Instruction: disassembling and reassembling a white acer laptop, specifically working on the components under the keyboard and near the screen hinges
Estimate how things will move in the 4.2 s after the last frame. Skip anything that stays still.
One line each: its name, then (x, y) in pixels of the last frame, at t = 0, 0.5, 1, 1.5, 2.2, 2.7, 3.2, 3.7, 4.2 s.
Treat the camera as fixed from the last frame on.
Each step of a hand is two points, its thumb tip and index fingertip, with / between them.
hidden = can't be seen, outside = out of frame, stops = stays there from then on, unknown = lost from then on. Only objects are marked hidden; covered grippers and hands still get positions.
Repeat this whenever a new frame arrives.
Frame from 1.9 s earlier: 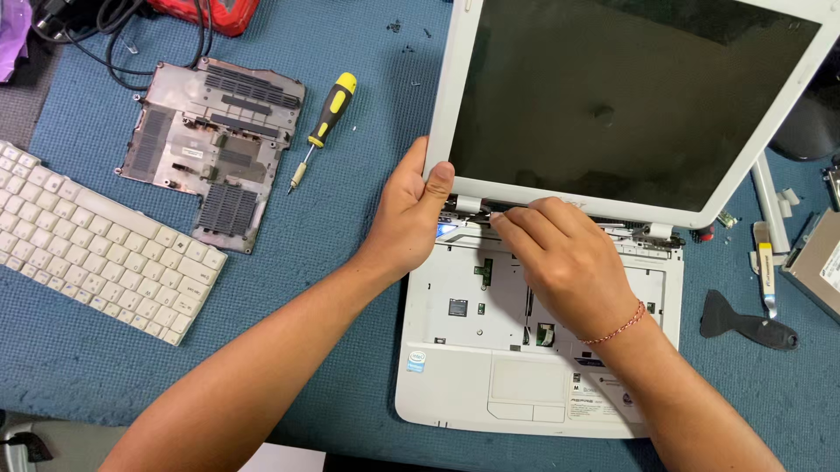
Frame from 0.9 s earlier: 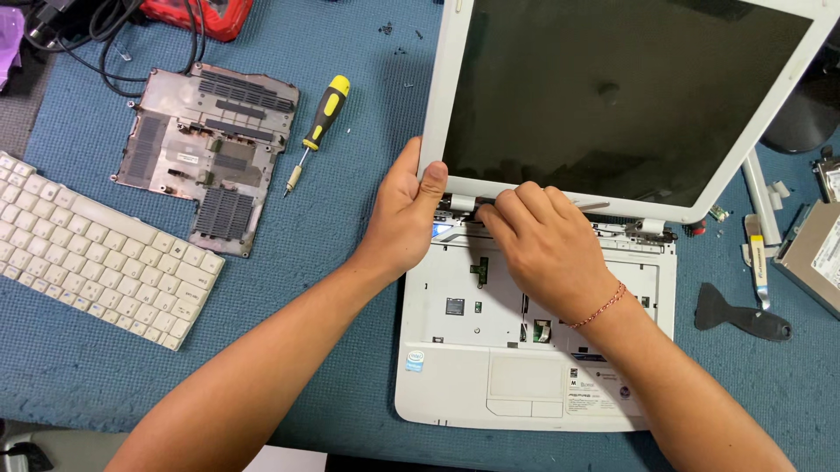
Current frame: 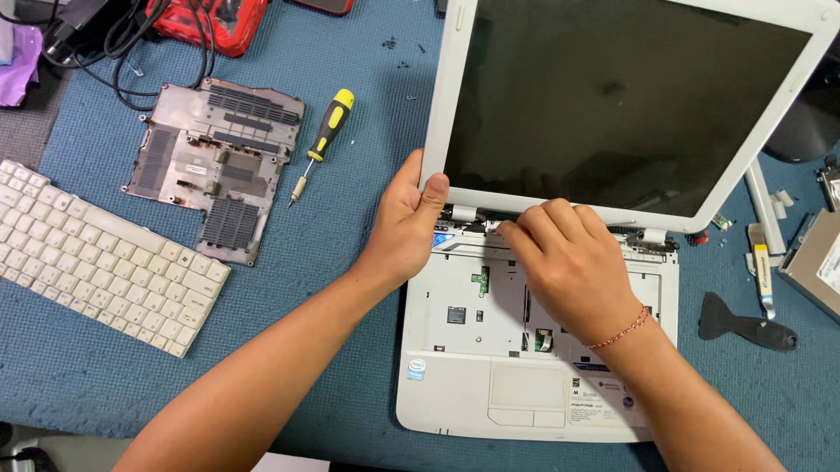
metal tweezers: (706, 213) (776, 211) (748, 230) (726, 234) (736, 230) (733, 226) (736, 227) (720, 225) (717, 222)
left hand: (440, 166)/(459, 163) (447, 181)/(454, 156) (450, 183)/(455, 135) (447, 187)/(447, 143) (443, 183)/(441, 154) (442, 185)/(438, 155) (442, 183)/(442, 154) (446, 196)/(438, 161) (452, 199)/(435, 177)
right hand: (529, 225)/(510, 230) (729, 206)/(750, 181) (704, 220)/(719, 218) (695, 232)/(716, 200) (721, 217)/(725, 191) (708, 214)/(720, 188) (710, 212)/(716, 189) (690, 220)/(713, 205) (681, 223)/(702, 202)

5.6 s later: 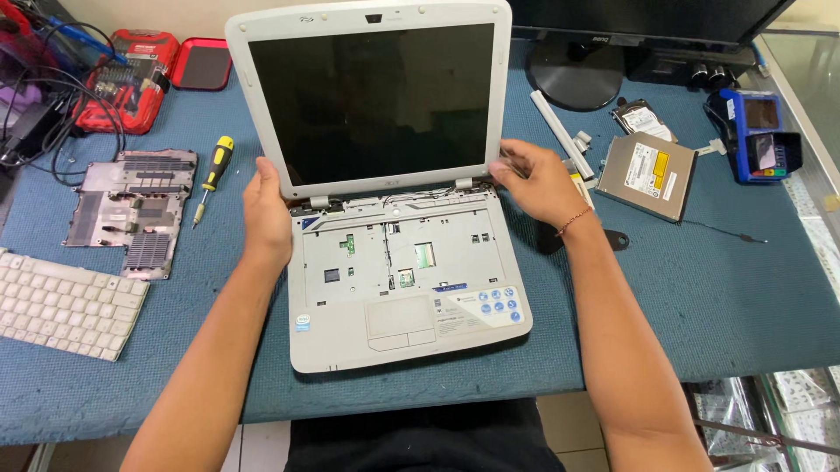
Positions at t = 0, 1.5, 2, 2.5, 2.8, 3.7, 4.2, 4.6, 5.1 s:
metal tweezers: (513, 165) (516, 192) (534, 307) (549, 355) (518, 366) (523, 368) (500, 293) (462, 239) (456, 252)
left hand: (260, 158)/(291, 150) (315, 235)/(292, 208) (349, 363)/(321, 291) (349, 363)/(311, 292) (368, 368)/(381, 345) (332, 363)/(343, 353) (378, 309)/(369, 294) (407, 276)/(405, 268) (405, 284)/(409, 269)
right hand: (498, 170)/(491, 145) (504, 214)/(506, 189) (498, 322)/(508, 288) (514, 337)/(503, 316) (474, 355)/(461, 337) (478, 351)/(483, 334) (472, 303)/(469, 296) (444, 243)/(434, 240) (437, 256)/(431, 251)

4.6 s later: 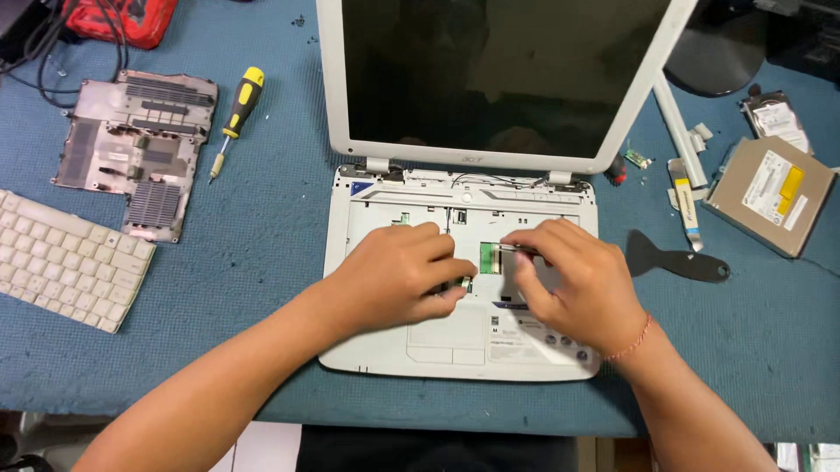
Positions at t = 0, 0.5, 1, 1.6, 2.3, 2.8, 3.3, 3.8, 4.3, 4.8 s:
metal tweezers: (545, 252) (533, 266) (535, 261) (537, 260) (539, 261) (536, 261) (538, 261) (539, 270) stops
left hand: (467, 286)/(463, 272) (457, 288)/(466, 273) (455, 279)/(461, 273) (458, 283)/(464, 285) (458, 283)/(461, 273) (454, 281)/(456, 283) (460, 270)/(452, 277) (469, 299)/(460, 282) (468, 308)/(462, 285) (468, 308)/(460, 284)
right hand: (519, 252)/(507, 246) (507, 266)/(500, 258) (510, 262)/(504, 257) (513, 261)/(508, 254) (514, 262)/(509, 254) (514, 261)/(506, 254) (513, 261)/(508, 254) (501, 282)/(487, 272) (494, 278)/(490, 277) (494, 279)/(482, 279)

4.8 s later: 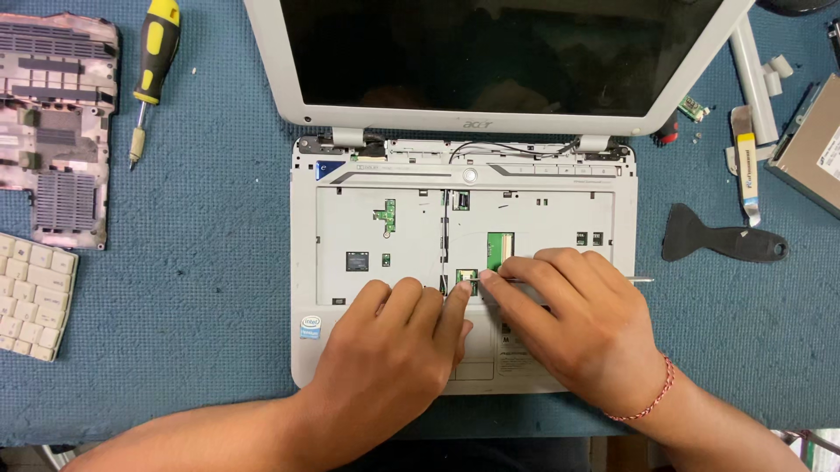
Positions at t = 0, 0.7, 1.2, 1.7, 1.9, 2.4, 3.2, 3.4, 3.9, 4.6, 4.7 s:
metal tweezers: (562, 279) (557, 289) (567, 280) (563, 285) (562, 283) (556, 282) (571, 269) (642, 180) (671, 152) (514, 200) (509, 196)
left hand: (472, 318)/(462, 285) (455, 313)/(465, 282) (451, 314)/(467, 283) (449, 313)/(465, 283) (460, 312)/(464, 286) (458, 307)/(458, 293) (459, 322)/(455, 293) (458, 298)/(457, 280) (461, 272)/(435, 254) (443, 237)/(452, 202) (440, 239)/(456, 205)
right hand: (505, 281)/(490, 280) (495, 297)/(481, 277) (506, 283)/(493, 279) (505, 279)/(489, 275) (502, 289)/(486, 274) (498, 288)/(481, 275) (516, 272)/(501, 272) (611, 188)/(593, 181) (642, 144)/(635, 133) (506, 201)/(496, 192) (511, 197)/(497, 187)

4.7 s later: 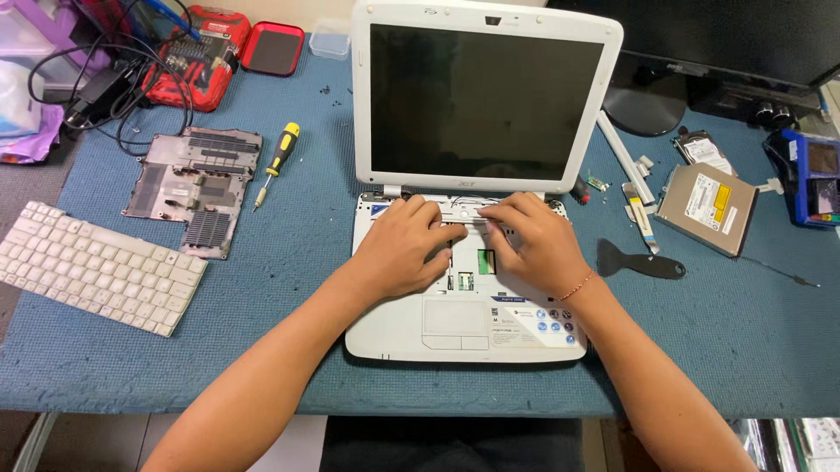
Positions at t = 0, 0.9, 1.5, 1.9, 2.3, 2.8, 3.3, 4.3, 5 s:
metal tweezers: (491, 223) (490, 231) (486, 238) (491, 235) (490, 245) (485, 238) (484, 232) (483, 234) (504, 212)
left hand: (450, 251)/(459, 232) (437, 247)/(457, 232) (416, 228)/(435, 205) (418, 229)/(434, 208) (420, 228)/(433, 211) (425, 230)/(435, 215) (424, 229)/(431, 214) (401, 197)/(411, 177) (374, 173)/(357, 134)
right hand: (492, 224)/(483, 218) (470, 234)/(467, 225) (475, 239)/(474, 234) (476, 238)/(467, 229) (478, 243)/(475, 237) (474, 241)/(469, 233) (467, 237)/(463, 227) (472, 237)/(462, 230) (492, 214)/(490, 200)

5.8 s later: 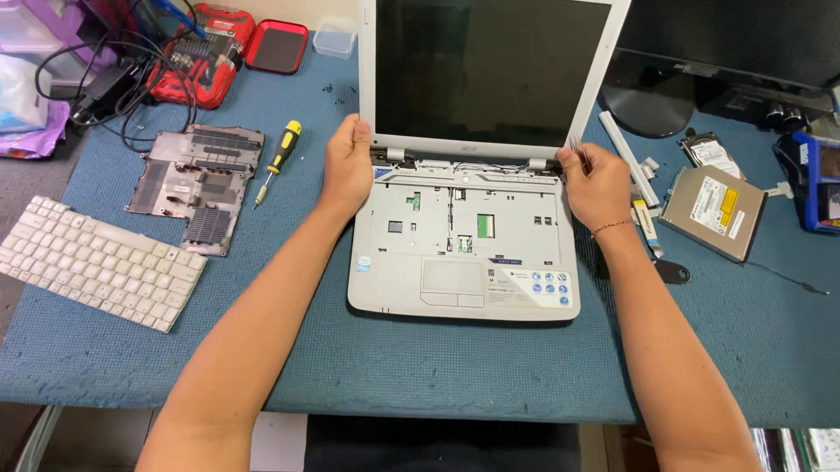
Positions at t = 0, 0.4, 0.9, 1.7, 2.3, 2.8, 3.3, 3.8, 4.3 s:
metal tweezers: (580, 155) (592, 147) (478, 196) stops
right hand: (560, 145)/(571, 174) (575, 135)/(583, 131) (475, 192)/(465, 188) (478, 192)/(465, 190) (472, 191)/(463, 188) (484, 189)/(463, 182) (485, 190)/(463, 186) (468, 193)/(467, 188) (473, 195)/(465, 187)

